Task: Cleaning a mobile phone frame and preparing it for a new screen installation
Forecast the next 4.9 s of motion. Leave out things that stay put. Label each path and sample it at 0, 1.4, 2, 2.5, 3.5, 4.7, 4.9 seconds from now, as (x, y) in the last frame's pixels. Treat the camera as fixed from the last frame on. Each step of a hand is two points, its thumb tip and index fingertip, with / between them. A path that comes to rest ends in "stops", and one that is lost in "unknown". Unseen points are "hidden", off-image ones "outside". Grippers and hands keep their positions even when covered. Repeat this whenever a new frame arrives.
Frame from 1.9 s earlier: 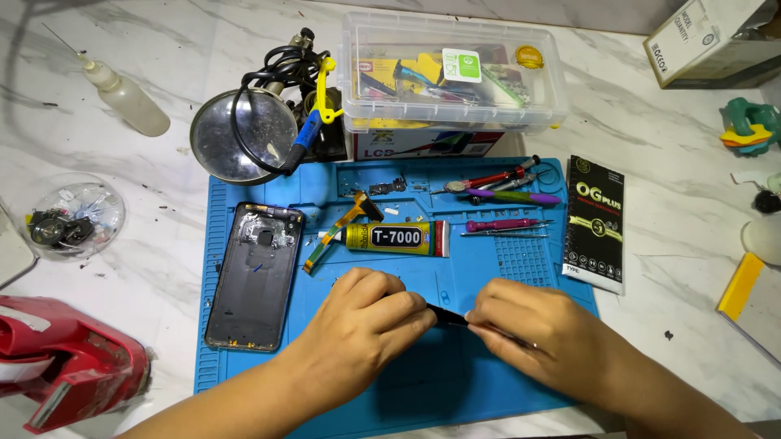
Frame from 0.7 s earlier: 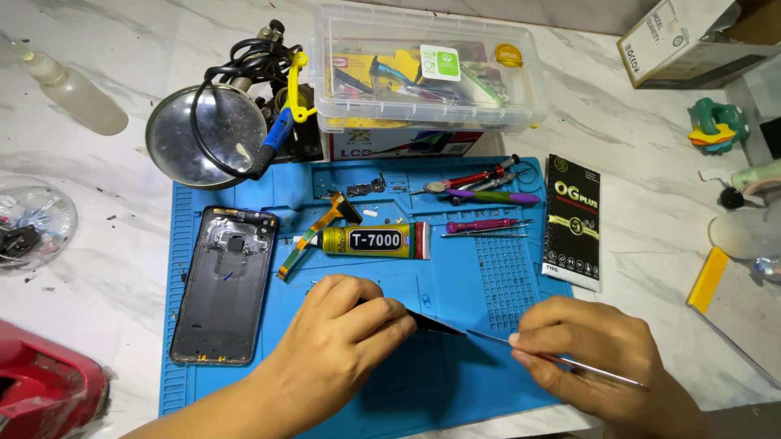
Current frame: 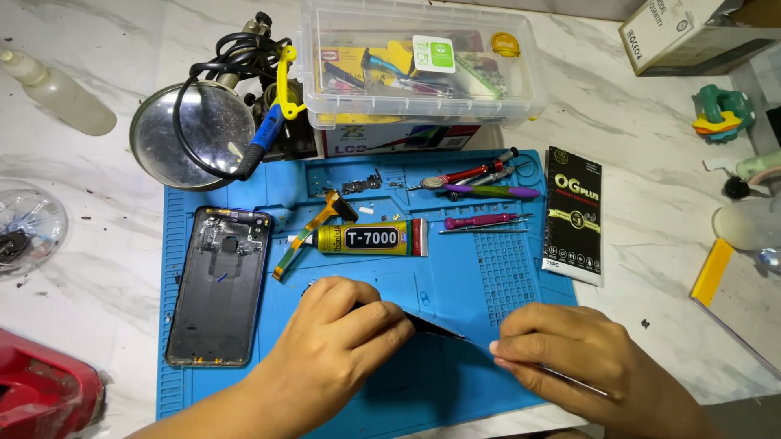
flat metal pry tool with red label: (537, 367) (506, 333) (550, 368) (476, 346) (499, 350) (502, 306) (506, 298)
left hand: (397, 333)/(412, 320) (398, 334)/(413, 329) (394, 329)/(410, 327) (397, 323)/(408, 323) (395, 317)/(405, 319) (403, 327)/(398, 336) (392, 318)/(400, 335)
right hand: (506, 366)/(495, 356) (476, 332)/(476, 329) (515, 368)/(516, 365) (472, 343)/(476, 353) (470, 345)/(475, 344) (469, 313)/(478, 324) (472, 307)/(481, 311)

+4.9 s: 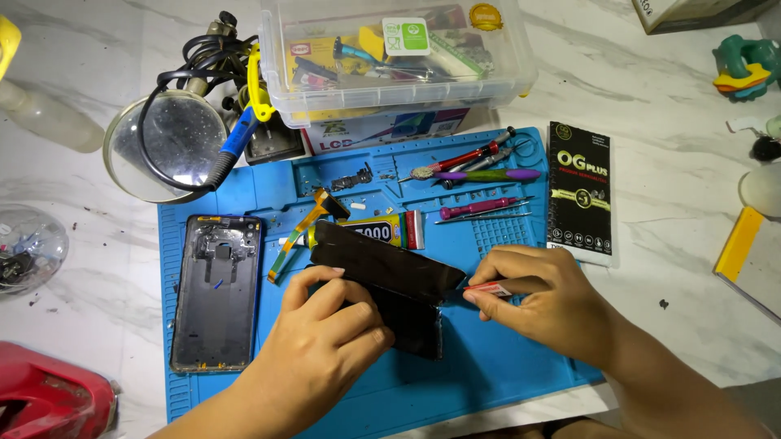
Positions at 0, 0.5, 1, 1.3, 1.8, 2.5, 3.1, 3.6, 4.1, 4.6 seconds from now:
flat metal pry tool with red label: (502, 288) (494, 274) (503, 274) (508, 269) (491, 272) (481, 279) stops
glossy black phone screen panel: (386, 320) (380, 331) (379, 340) stops
brownish phone display layer: (387, 263) (373, 265) (360, 274) (364, 272) (372, 272) stops
left hand: (381, 317)/(390, 333) (394, 348)/(392, 361) (375, 336)/(328, 337) (288, 242)/(300, 236) (364, 309)/(379, 263) (350, 292)/(348, 263) (344, 322)/(358, 299) (335, 285)/(366, 272) (335, 295)/(327, 304) (329, 286)/(310, 302)
right hand: (467, 300)/(476, 303) (465, 285)/(476, 284) (472, 278)/(479, 273) (479, 270)/(489, 262) (461, 273)/(472, 267) (455, 283)/(465, 275) stops

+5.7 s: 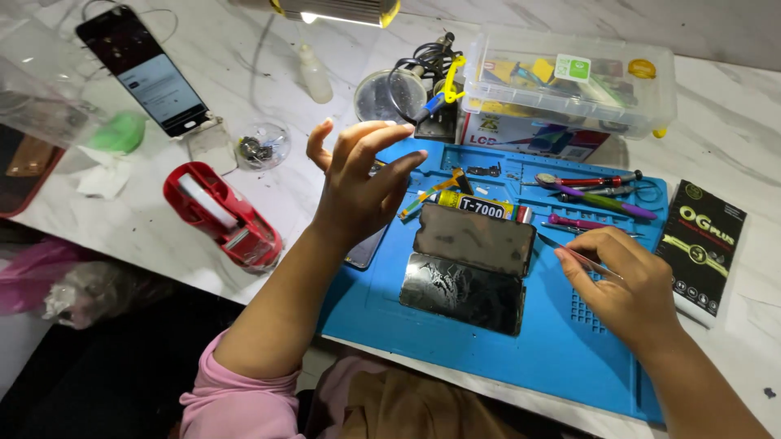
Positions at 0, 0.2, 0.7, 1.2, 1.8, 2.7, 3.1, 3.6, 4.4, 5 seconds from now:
left hand: (400, 157)/(423, 160) (370, 207)/(398, 206) (402, 292)/(414, 278) (402, 304)/(405, 322) (404, 306)/(422, 283) (405, 288)/(410, 277) (393, 281)/(389, 287) (400, 278)/(388, 289) stops

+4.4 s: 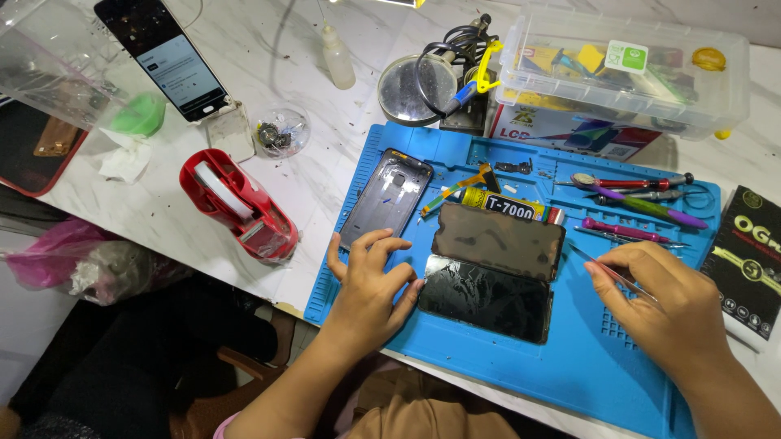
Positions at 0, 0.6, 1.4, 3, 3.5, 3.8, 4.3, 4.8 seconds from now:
flat metal pry tool with red label: (613, 272) (613, 271) (613, 272) (599, 277) (593, 283) (588, 281) (591, 276) (600, 265)
right hand: (592, 269)/(602, 267) (593, 271)/(601, 267) (594, 269)/(601, 268) (600, 269)/(579, 272) (586, 279)/(584, 276) (585, 275)/(583, 277) (600, 281)/(587, 277) (603, 281)/(590, 276)

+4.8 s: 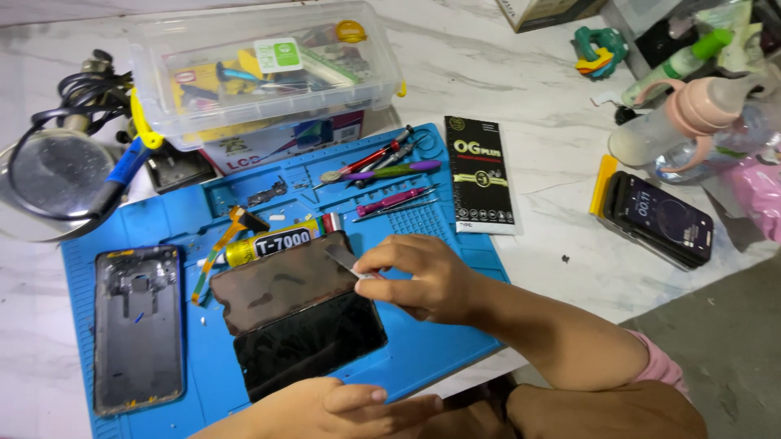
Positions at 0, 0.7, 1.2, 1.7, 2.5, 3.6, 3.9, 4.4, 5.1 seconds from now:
flat metal pry tool with red label: (364, 273) (385, 228) (374, 232) (377, 243) (397, 221) (387, 221) (387, 221) (391, 221) (394, 204)
left hand: (396, 412)/(434, 415) outside outside/(428, 436) outside/(430, 435) outside/(429, 434) outside/(429, 435) outside/(422, 436) outside/(431, 434) outside/(431, 434)
right hand: (374, 285)/(361, 289) (376, 227)/(374, 225) (365, 234)/(366, 231) (363, 241)/(366, 244) (385, 219)/(386, 220) (375, 220)/(377, 219) (377, 218)/(378, 217) (379, 217)/(382, 216) (386, 203)/(389, 197)

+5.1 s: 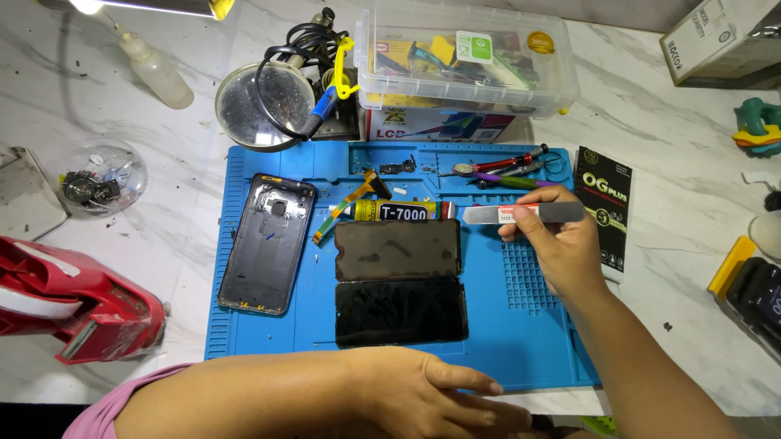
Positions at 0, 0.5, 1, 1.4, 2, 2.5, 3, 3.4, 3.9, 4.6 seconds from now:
flat metal pry tool with red label: (522, 213) (506, 226) (504, 222) (489, 229) (495, 225) (491, 222) (489, 225) (490, 227) (491, 230) (527, 241)
orange flex ribbon cable: (347, 202) (347, 202) (347, 202) (347, 202) (347, 202) (347, 202) (364, 185) (382, 206) (409, 239) (430, 262)
left hand: (467, 437)/(512, 438) (464, 433)/(504, 434) (473, 425)/(508, 418) (481, 342)/(500, 341) (347, 174)/(356, 176) (335, 184)/(342, 181) (356, 199)/(351, 184) (361, 196)/(361, 187) (411, 219)/(401, 224) (427, 256)/(402, 266)
right hand: (516, 210)/(518, 206) (499, 223)/(502, 219) (496, 234)/(496, 226) (481, 253)/(482, 244) (484, 248)/(489, 241) (494, 238)/(482, 237) (491, 240)/(483, 239) (490, 240)/(484, 240) (490, 241)/(482, 242) (520, 232)/(516, 236)

